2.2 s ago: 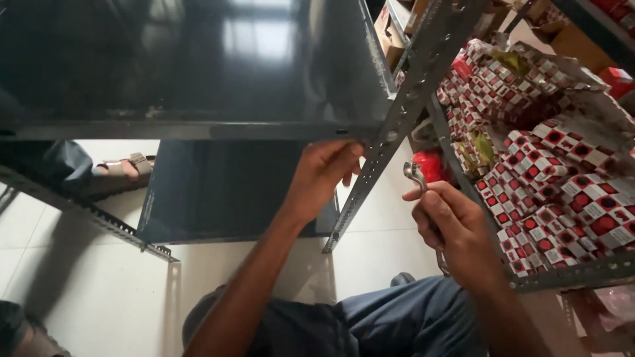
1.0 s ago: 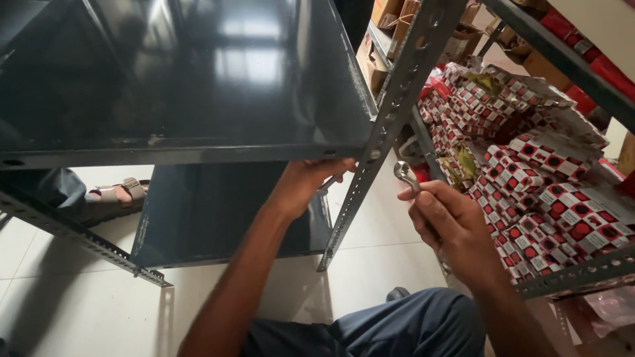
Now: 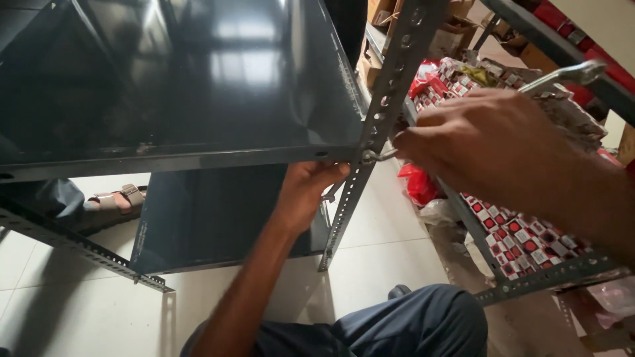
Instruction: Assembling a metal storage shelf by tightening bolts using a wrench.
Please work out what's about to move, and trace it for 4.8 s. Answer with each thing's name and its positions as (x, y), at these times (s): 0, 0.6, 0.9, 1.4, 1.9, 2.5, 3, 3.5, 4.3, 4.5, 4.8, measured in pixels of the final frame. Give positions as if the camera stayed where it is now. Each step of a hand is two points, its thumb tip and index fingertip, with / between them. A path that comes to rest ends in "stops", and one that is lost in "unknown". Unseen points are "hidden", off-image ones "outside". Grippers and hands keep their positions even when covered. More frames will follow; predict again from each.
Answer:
silver offset ring wrench: (486, 107) (430, 166) (417, 167) (389, 182) (458, 153) (445, 160) (443, 163) (440, 167) (405, 248) (400, 246) (408, 244)
left hand: (348, 169)/(351, 153) (357, 157)/(359, 156) (339, 154)/(347, 158) (326, 147)/(352, 159) (331, 147)/(357, 162) (328, 152)/(355, 162) (331, 148)/(357, 156) (342, 163)/(336, 165) (328, 230)/(338, 223) (328, 232)/(341, 225) (334, 246)/(341, 238)
right hand: (402, 158)/(412, 148) (398, 160)/(408, 158) (399, 170)/(414, 174) (382, 181)/(390, 184) (419, 167)/(444, 167) (416, 163)/(438, 165) (413, 164)/(425, 165) (422, 172)/(427, 167) (401, 245)/(395, 251) (396, 245)/(393, 250) (398, 248)/(392, 245)

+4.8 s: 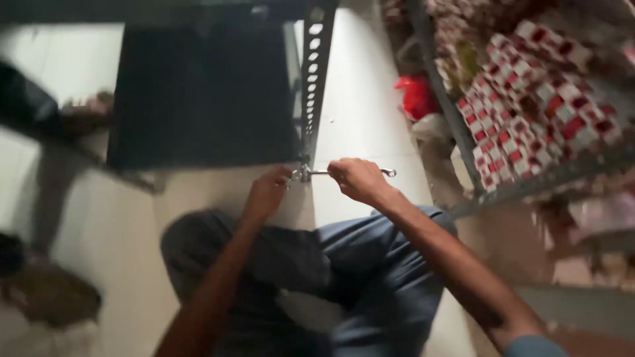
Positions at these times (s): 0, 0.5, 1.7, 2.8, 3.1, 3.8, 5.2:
silver offset ring wrench: (349, 173) (342, 170) (343, 155) (333, 151) (322, 169) (340, 149) (341, 153)
left hand: (282, 176)/(290, 168) (294, 173)/(297, 171) (297, 169)/(301, 160) (285, 153)/(293, 150) (289, 151)/(295, 150) (289, 151)/(293, 143) (298, 165)/(300, 154)
right hand: (338, 177)/(334, 174) (330, 172)/(330, 175) (333, 160)/(326, 159) (323, 157)/(318, 154) (317, 168)/(313, 162) (325, 161)/(320, 161) (328, 165)/(321, 163)

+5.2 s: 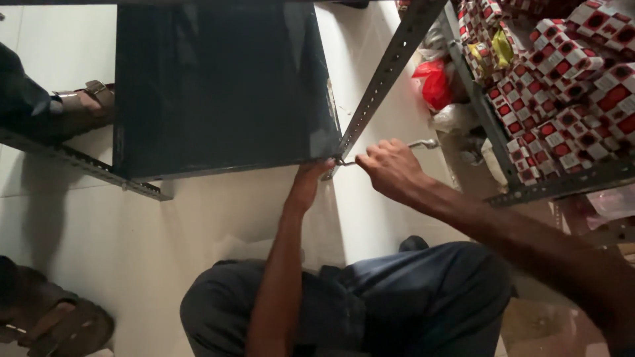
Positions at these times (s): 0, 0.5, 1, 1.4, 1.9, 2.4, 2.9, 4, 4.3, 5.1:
silver offset ring wrench: (387, 153) (383, 150) (385, 144) (381, 149) (383, 153) (356, 183) (389, 158) (379, 138) (382, 142) (384, 151)
left hand: (329, 164)/(330, 151) (334, 166)/(336, 154) (334, 164)/(337, 157) (333, 165)/(335, 156) (332, 169)/(335, 166) (329, 166)/(332, 164) (326, 167)/(331, 159) (336, 166)/(336, 154) stops
right hand: (370, 166)/(362, 163) (376, 164)/(366, 159) (361, 156)/(361, 158) (362, 160)/(363, 159) (356, 162)/(365, 163) (343, 179)/(345, 180) (359, 168)/(368, 166) (357, 158)/(363, 157) (350, 161)/(363, 156) (355, 166)/(369, 162)

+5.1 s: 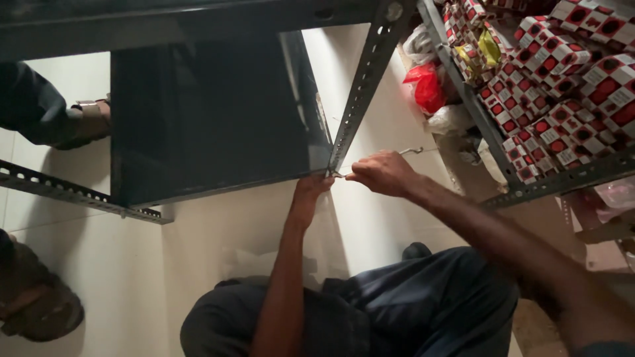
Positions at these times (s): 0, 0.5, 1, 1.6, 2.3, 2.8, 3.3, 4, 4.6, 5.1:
silver offset ring wrench: (377, 164) (375, 166) (375, 167) (365, 168) (379, 151) (379, 160) (381, 165) (373, 159) (377, 160) (372, 180)
left hand: (331, 180)/(333, 172) (331, 178)/(333, 171) (332, 177)/(327, 161) (334, 172)/(334, 169) (324, 177)/(328, 171) (319, 170)/(326, 166) (331, 180)/(333, 177) stops

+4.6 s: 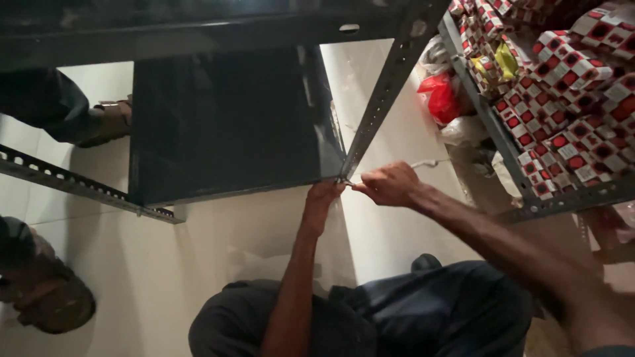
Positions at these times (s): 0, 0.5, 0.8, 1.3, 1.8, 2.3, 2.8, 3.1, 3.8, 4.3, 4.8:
silver offset ring wrench: (391, 174) (384, 194) (394, 182) (392, 167) (398, 172) (396, 177) (389, 181) (398, 180) (399, 177) (379, 191) (365, 215)
left hand: (342, 189)/(345, 184) (339, 188)/(346, 182) (335, 189)/(338, 185) (338, 186)/(340, 180) (337, 188)/(337, 178) (337, 190)/(338, 180) (330, 177)/(333, 166) (332, 180)/(337, 175) (334, 181)/(339, 178) (332, 184)/(338, 180) (327, 191)/(329, 185)
right hand: (355, 190)/(373, 187) (357, 195)/(364, 194) (360, 191)/(367, 190) (360, 184)/(363, 186) (365, 190)/(371, 190) (365, 191)/(355, 187) (359, 189)/(353, 183) (360, 191)/(358, 188) (367, 193)/(366, 191) (358, 197)/(359, 195) (357, 217)/(353, 215)

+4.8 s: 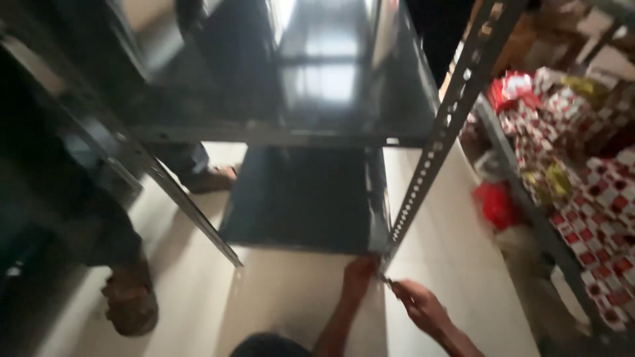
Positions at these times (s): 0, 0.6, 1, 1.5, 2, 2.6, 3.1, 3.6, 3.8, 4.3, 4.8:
silver offset ring wrench: (407, 293) (374, 291) (330, 173) (326, 98) (337, 105) (345, 109) (350, 117) (193, 45) (142, 78) (178, 119) (229, 170)
silver open-ended wrench: hidden (344, 252) (294, 133) (283, 79) (293, 95) (304, 105) (311, 113) outside outside (117, 22) outside
silver open-ended wrench: hidden hidden hidden hidden hidden outside (15, 115) (55, 88) (69, 76) (126, 93) outside
left hand: (374, 265)/(377, 261) (347, 252)/(344, 249) (103, 72)/(103, 63) outside outside outside outside/(44, 153) (87, 110)/(123, 113) (95, 78)/(122, 115) (144, 102)/(166, 122) outside
right hand: (399, 292)/(396, 290) (362, 259)/(354, 256) (296, 138)/(293, 140) (281, 87)/(280, 82) (281, 94)/(285, 88) (291, 104)/(293, 95) (302, 111)/(302, 102) outside (81, 1)/outside (124, 10)/outside (192, 121)/(198, 128)

